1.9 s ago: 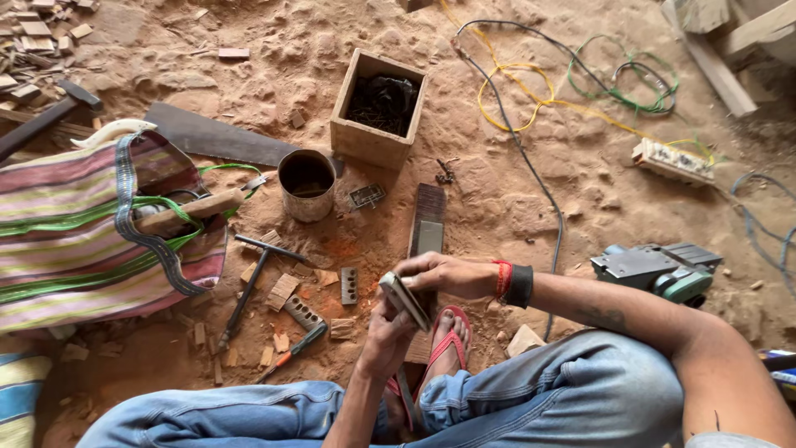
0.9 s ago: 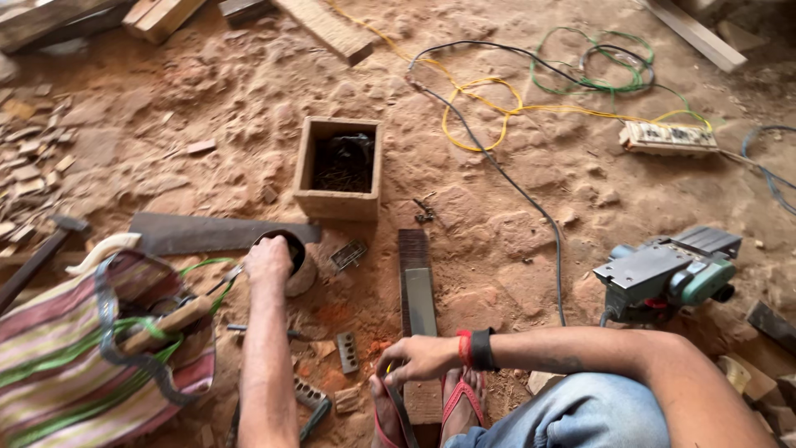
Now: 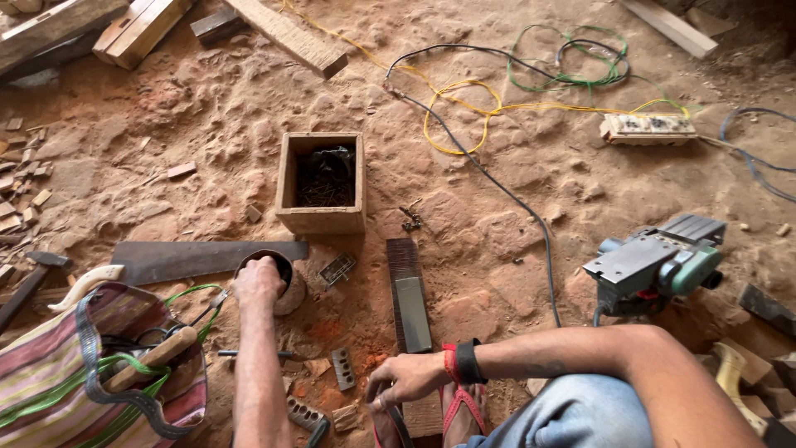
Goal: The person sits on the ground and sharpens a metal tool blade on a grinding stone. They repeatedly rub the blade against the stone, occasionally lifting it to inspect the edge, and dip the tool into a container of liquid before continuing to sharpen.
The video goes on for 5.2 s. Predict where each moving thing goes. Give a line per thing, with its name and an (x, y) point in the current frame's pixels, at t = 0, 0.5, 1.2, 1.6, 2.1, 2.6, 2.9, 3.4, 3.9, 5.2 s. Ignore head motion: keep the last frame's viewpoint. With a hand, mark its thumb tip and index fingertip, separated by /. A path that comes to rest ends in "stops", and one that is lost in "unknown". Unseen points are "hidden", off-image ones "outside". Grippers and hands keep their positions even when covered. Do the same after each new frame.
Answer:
metal planer blade in slotted sharpening holder: hidden hidden hidden hidden hidden (261, 271) (235, 256) (229, 284) (246, 297) (247, 311)

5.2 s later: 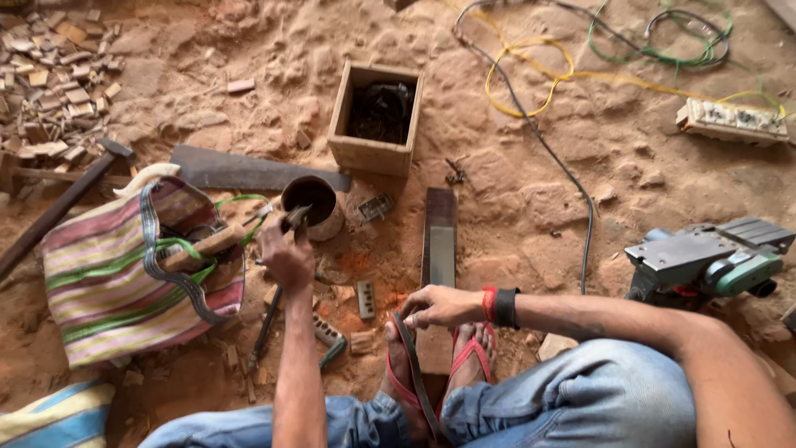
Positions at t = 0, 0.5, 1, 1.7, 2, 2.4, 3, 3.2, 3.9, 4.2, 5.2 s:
metal planer blade in slotted sharpening holder: (296, 220) (291, 218) (288, 220) (398, 275) (426, 280) (437, 276) (435, 275) (438, 274) (446, 266) (459, 264) (425, 263)
left hand: (303, 206)/(277, 203) (298, 204)/(270, 208) (298, 203)/(272, 209) (394, 277)/(376, 251) (422, 282)/(403, 254) (434, 275)/(418, 250) (430, 274)/(418, 256) (433, 274)/(418, 251) (440, 269)/(437, 254) (447, 268)/(452, 262) (424, 264)/(405, 260)
right hand: (408, 323)/(402, 318) (409, 322)/(402, 318) (410, 322)/(402, 317) (426, 230)/(411, 229) (424, 248)/(418, 235) (442, 241)/(435, 230) (456, 286)/(445, 269) (461, 286)/(447, 268) (464, 283)/(453, 256) (473, 260)/(462, 252) (471, 268)/(467, 255)

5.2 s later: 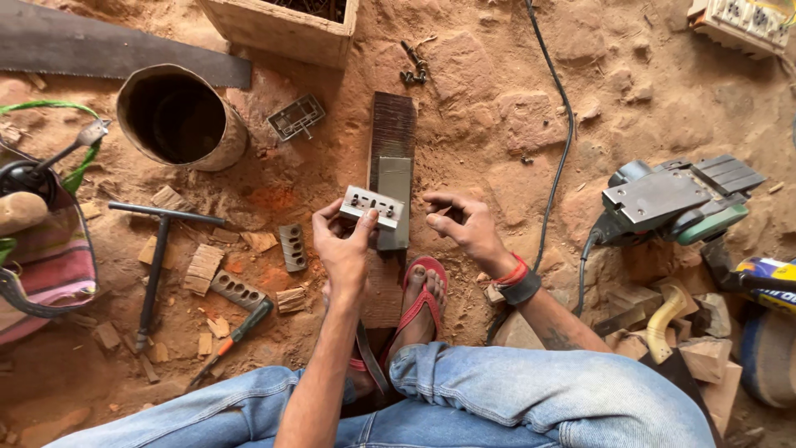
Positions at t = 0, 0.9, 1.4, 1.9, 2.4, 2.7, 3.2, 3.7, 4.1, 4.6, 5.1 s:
metal planer blade in slotted sharpening holder: (372, 208) (404, 255) (416, 266) (425, 265) (419, 259) (415, 258) (382, 224) (384, 216) (390, 207) (393, 199) (394, 200)
left hand: (371, 212)/(343, 201) (400, 262)/(378, 235) (414, 276)/(398, 247) (423, 275)/(408, 246) (416, 270)/(403, 248) (410, 268)/(399, 245) (382, 229)/(359, 225) (381, 235)/(360, 204) (378, 218)/(381, 203) (390, 197)/(386, 182) (389, 205)/(387, 189)
right hand: (431, 218)/(425, 197) (430, 280)/(427, 220) (451, 296)/(442, 237) (455, 288)/(451, 243) (450, 271)/(440, 242) (446, 269)/(436, 242) (404, 237)/(415, 204) (399, 228)/(402, 208) (399, 218)/(403, 204) stops

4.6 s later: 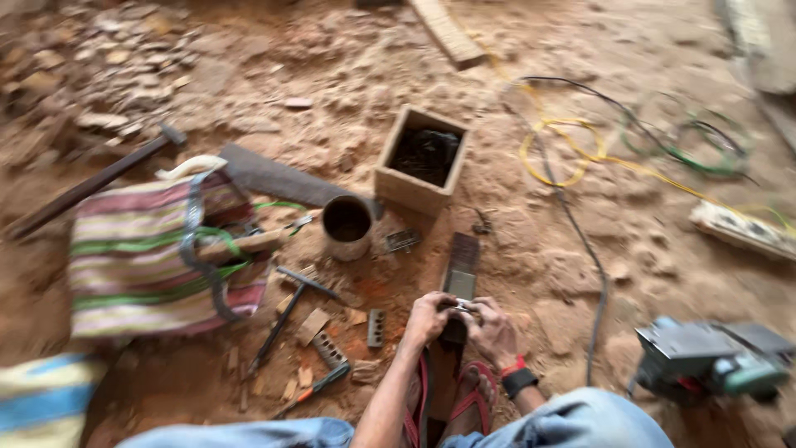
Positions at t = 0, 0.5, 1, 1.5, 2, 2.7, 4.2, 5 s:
metal planer blade in slotted sharpening holder: (460, 306) (461, 308) (446, 308) (442, 299) (443, 307) (436, 308) (431, 312) (440, 290)
left hand: (457, 306)/(456, 295) (456, 314)/(456, 302) (435, 328)/(438, 316) (442, 316)/(446, 308) (448, 310)/(447, 302) (434, 323)/(444, 308) (430, 333)/(440, 316) (431, 311)/(443, 303)
right hand: (460, 311)/(465, 305) (463, 313)/(466, 305) (452, 285)/(451, 283) (450, 274)/(448, 283) (446, 272)/(452, 288) (451, 272)/(454, 293) (449, 278)/(449, 297) (453, 258)/(453, 268)

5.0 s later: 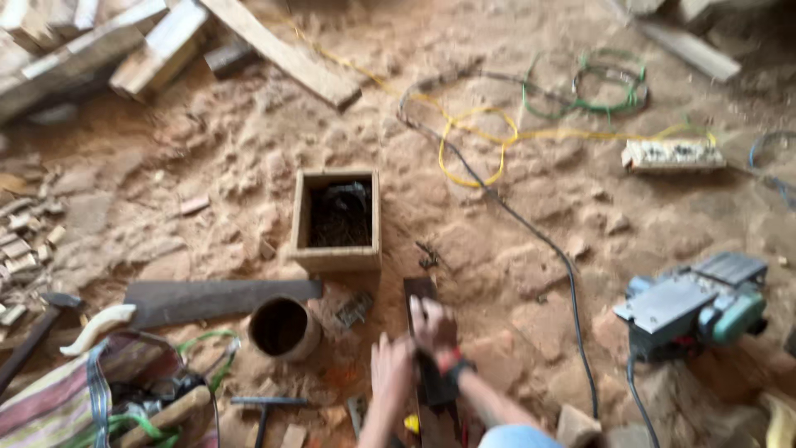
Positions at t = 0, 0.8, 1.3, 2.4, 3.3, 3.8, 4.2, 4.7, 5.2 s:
metal planer blade in slotted sharpening holder: (413, 339) (420, 392) (419, 401) (416, 393) (411, 332) (412, 332) (412, 383) (418, 402) (419, 409)
left hand: (414, 363)/(422, 348) (430, 416)/(434, 399) (427, 426)/(434, 398) (429, 415)/(433, 402) (416, 353)/(419, 349) (415, 352)/(418, 343) (417, 397)/(418, 381) (424, 426)/(427, 407) (423, 434)/(423, 418)
right hand: (411, 302)/(417, 310) (422, 348)/(429, 364) (422, 352)/(432, 371) (417, 350)/(426, 364) (409, 294)/(421, 313) (409, 291)/(418, 310) (416, 338)/(421, 351) (420, 355)/(434, 377) (420, 360)/(431, 379)

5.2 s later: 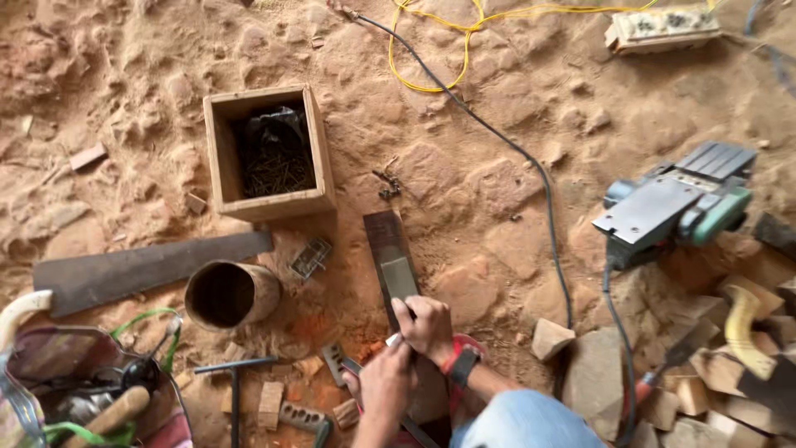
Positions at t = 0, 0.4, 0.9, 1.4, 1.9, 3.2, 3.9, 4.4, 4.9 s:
metal planer blade in slotted sharpening holder: (398, 339) (390, 287) (386, 273) (379, 268) (382, 270) (389, 284) (397, 326) (398, 313) (392, 288)
left hand: (405, 359)/(404, 344) (391, 310)/(391, 298) (391, 295)/(391, 285) (385, 288)/(388, 280) (387, 290)/(388, 286) (394, 304)/(395, 297) (412, 341)/(411, 336) (408, 333)/(406, 328) (395, 305)/(399, 302)
right hand: (393, 294)/(407, 310) (382, 246)/(397, 264) (378, 230)/(392, 248) (374, 226)/(387, 243) (376, 231)/(391, 249) (377, 247)/(388, 257) (390, 284)/(402, 298) (385, 279)/(390, 282) (378, 256)/(387, 255)

